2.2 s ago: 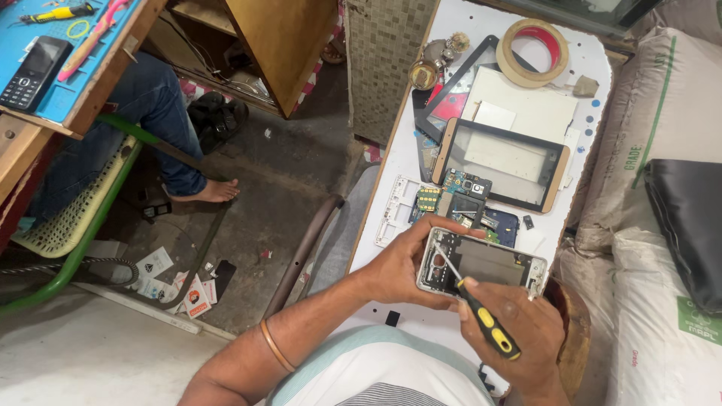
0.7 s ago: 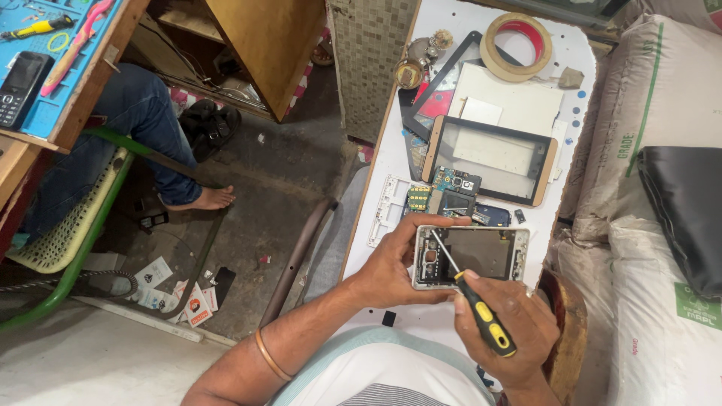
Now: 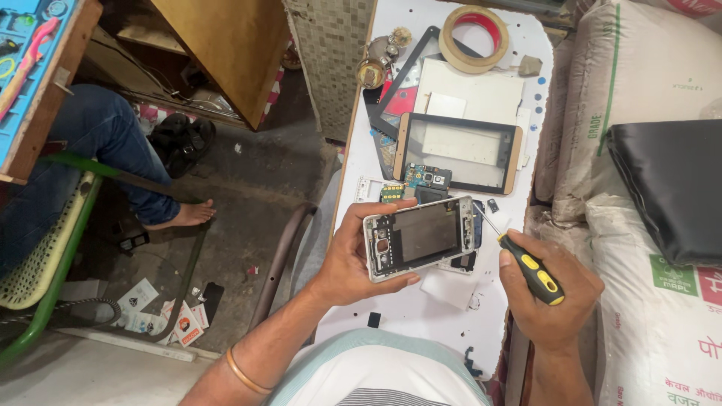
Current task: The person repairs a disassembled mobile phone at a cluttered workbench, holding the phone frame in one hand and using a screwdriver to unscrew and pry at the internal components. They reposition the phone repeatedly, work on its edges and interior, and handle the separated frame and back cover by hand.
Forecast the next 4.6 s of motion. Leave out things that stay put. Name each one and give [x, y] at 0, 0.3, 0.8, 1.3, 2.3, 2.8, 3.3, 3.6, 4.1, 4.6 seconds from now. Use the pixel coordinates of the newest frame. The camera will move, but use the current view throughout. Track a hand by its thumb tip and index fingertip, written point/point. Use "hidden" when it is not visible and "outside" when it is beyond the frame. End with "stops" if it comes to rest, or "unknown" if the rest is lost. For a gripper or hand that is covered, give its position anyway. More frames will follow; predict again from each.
black and yellow screwdriver: [523, 261] [522, 278] [529, 277] [522, 267] [520, 266] [519, 267] [516, 267] [516, 278] [530, 291] [523, 298]
left hand: [412, 283]/[394, 213] [409, 281]/[391, 211] [411, 281]/[389, 209] [411, 282]/[391, 211] [412, 286]/[392, 214] [412, 285]/[392, 215] [413, 285]/[392, 217] [412, 281]/[389, 213] [411, 283]/[391, 220] [417, 294]/[402, 227]
right hand: [507, 254]/[517, 234] [506, 271]/[515, 250] [512, 267]/[524, 244] [505, 259]/[518, 238] [502, 257]/[514, 238] [502, 259]/[515, 240] [499, 257]/[511, 239] [498, 269]/[507, 250] [512, 286]/[518, 264] [513, 309]/[500, 286]

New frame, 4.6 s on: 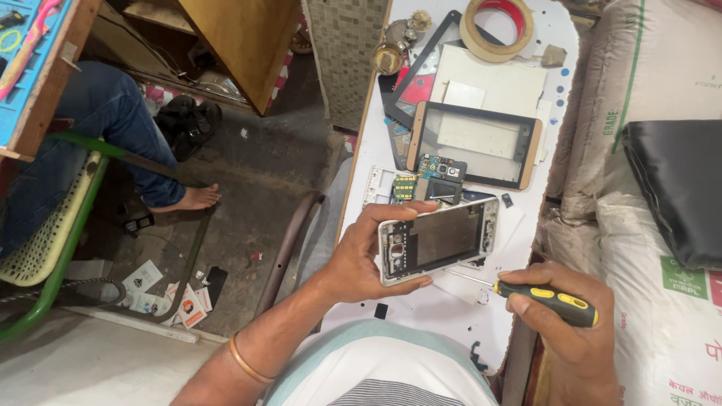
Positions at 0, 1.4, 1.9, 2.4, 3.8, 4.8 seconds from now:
white phone frame: [438, 240] [459, 259] [463, 259] [460, 257] [437, 242] [428, 232]
black and yellow screwdriver: [532, 294] [451, 302] [472, 295] [482, 292] [555, 296] [552, 283]
left hand: [426, 286]/[414, 219] [438, 303]/[436, 224] [442, 303]/[440, 223] [441, 303]/[438, 223] [424, 287]/[410, 216] [419, 281]/[398, 205]
right hand: [522, 305]/[509, 282] [436, 296]/[442, 275] [453, 290]/[462, 267] [465, 287]/[473, 260] [535, 288]/[549, 265] [531, 273]/[548, 255]

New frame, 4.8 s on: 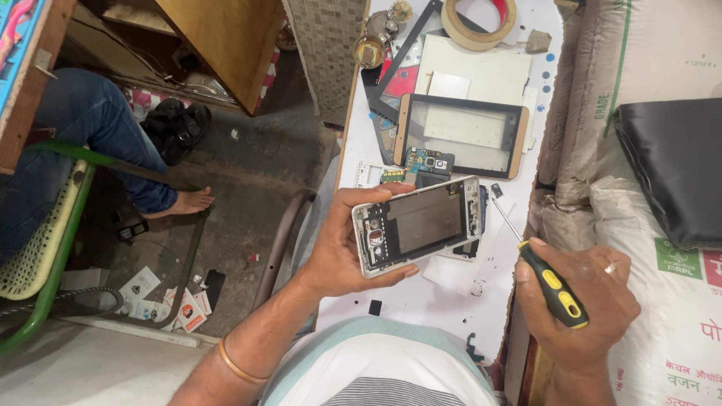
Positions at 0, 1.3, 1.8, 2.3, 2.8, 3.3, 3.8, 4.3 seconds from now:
white phone frame: [417, 227] [418, 227] [417, 225] [419, 224] [421, 227] [427, 226] [430, 235] [422, 268]
black and yellow screwdriver: [544, 273] [530, 285] [524, 306] [549, 299] [543, 298] [527, 303] [498, 311] [469, 319]
left hand: [410, 277]/[386, 201] [414, 275]/[390, 205] [412, 274]/[387, 207] [415, 275]/[388, 204] [416, 277]/[390, 209] [419, 277]/[398, 203] [412, 287]/[406, 198] [377, 294]/[429, 216]
right hand: [523, 263]/[539, 245] [512, 276]/[521, 256] [505, 303]/[508, 278] [532, 298]/[536, 272] [522, 295]/[530, 268] [511, 307]/[511, 277] [481, 319]/[479, 285] [450, 324]/[448, 291]

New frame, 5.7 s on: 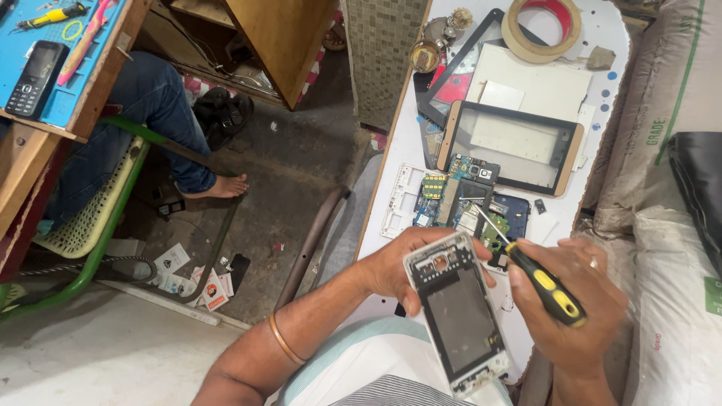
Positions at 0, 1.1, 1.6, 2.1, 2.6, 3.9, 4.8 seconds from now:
white phone frame: [457, 314] [458, 308] [457, 305] [456, 304] [455, 304] [453, 298] [452, 298]
black and yellow screwdriver: [535, 273] [504, 312] [499, 322] [497, 318] [514, 317] [536, 289] [527, 291]
left hand: [409, 315]/[482, 254] [413, 313]/[476, 250] [408, 307]/[481, 246] [405, 305]/[479, 244] [406, 304]/[478, 244] [409, 307]/[476, 239] [413, 308]/[472, 239]
right hand: [514, 264]/[527, 241] [482, 302]/[492, 279] [478, 316]/[486, 291] [476, 314]/[484, 289] [491, 313]/[503, 291] [512, 278]/[522, 257] [504, 282]/[516, 262]

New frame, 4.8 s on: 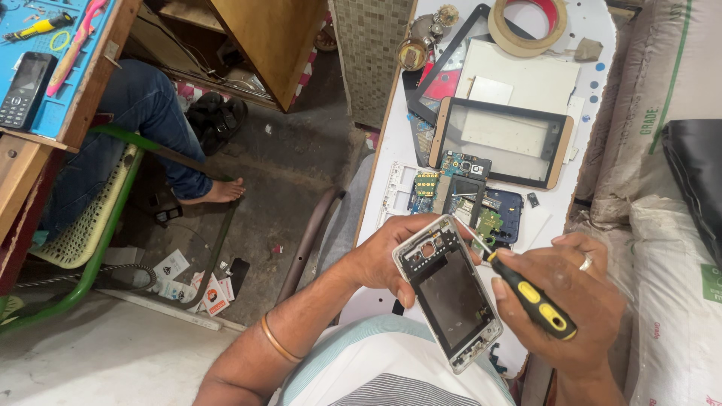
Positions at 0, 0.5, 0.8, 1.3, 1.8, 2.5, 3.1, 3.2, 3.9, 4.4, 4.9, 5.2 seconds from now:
white phone frame: [448, 294] [448, 294] [449, 294] [448, 291] [440, 278] [400, 233] [419, 222] [420, 223] [420, 223] [421, 223] [420, 218] [418, 215]
black and yellow screwdriver: [521, 285] [522, 293] [526, 287] [522, 289] [524, 301] [537, 322] [560, 301] [561, 298] [559, 291] [554, 292] [549, 314] [547, 323]
left hand: [408, 306]/[466, 235] [405, 307]/[468, 233] [407, 309]/[469, 235] [408, 305]/[466, 231] [400, 294]/[457, 219] [359, 261]/[402, 176] [389, 273]/[394, 178] [390, 273]/[395, 179] [391, 274]/[396, 180] [393, 275]/[394, 181] [397, 270]/[391, 177] [397, 270]/[387, 177]
right hand: [498, 277]/[510, 256] [498, 284]/[509, 260] [504, 277]/[514, 256] [499, 281]/[510, 258] [502, 293]/[512, 272] [517, 318]/[522, 298] [539, 290]/[554, 269] [543, 292]/[558, 268] [538, 280]/[553, 263] [534, 280]/[547, 261] [530, 303]/[543, 281] [526, 310]/[539, 288]

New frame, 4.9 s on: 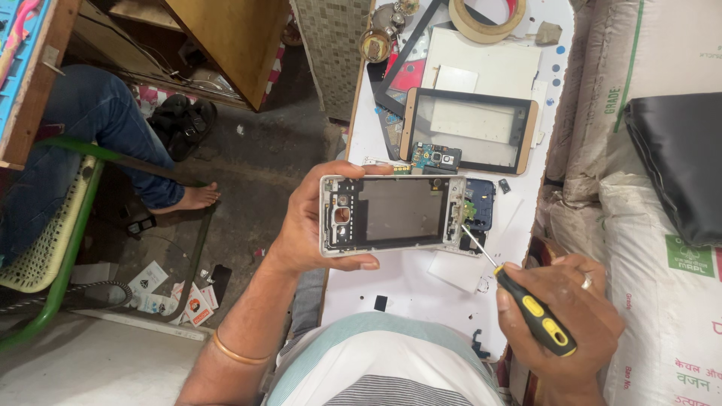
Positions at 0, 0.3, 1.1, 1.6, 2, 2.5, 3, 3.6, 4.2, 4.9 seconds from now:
white phone frame: [393, 214] [391, 211] [401, 217] [403, 216] [416, 219] [446, 243] [440, 247] [443, 247] [449, 243] [486, 230]
black and yellow screwdriver: [526, 300] [524, 309] [543, 296] [553, 298] [539, 296] [582, 255] [486, 276] [491, 274] [497, 269] [528, 261]
teal motherboard with camera: [437, 158] [437, 158] [437, 158] [437, 158] [437, 158] [437, 158] [437, 158] [422, 164] [388, 172] [318, 212]
left hand: [374, 268]/[361, 174] [374, 269]/[357, 175] [368, 271]/[370, 170] [366, 271]/[366, 169] [385, 276]/[379, 185] [419, 280]/[423, 199] [406, 228]/[417, 200] [408, 232]/[413, 193] [426, 317]/[408, 188] [390, 217]/[383, 203]
right hand: [507, 290]/[517, 267] [504, 298]/[514, 275] [539, 305]/[530, 276] [549, 309]/[538, 282] [528, 304]/[522, 276] [563, 268]/[592, 242] [453, 273]/[467, 256] [461, 268]/[472, 256] [467, 262]/[478, 251] [500, 252]/[517, 245]

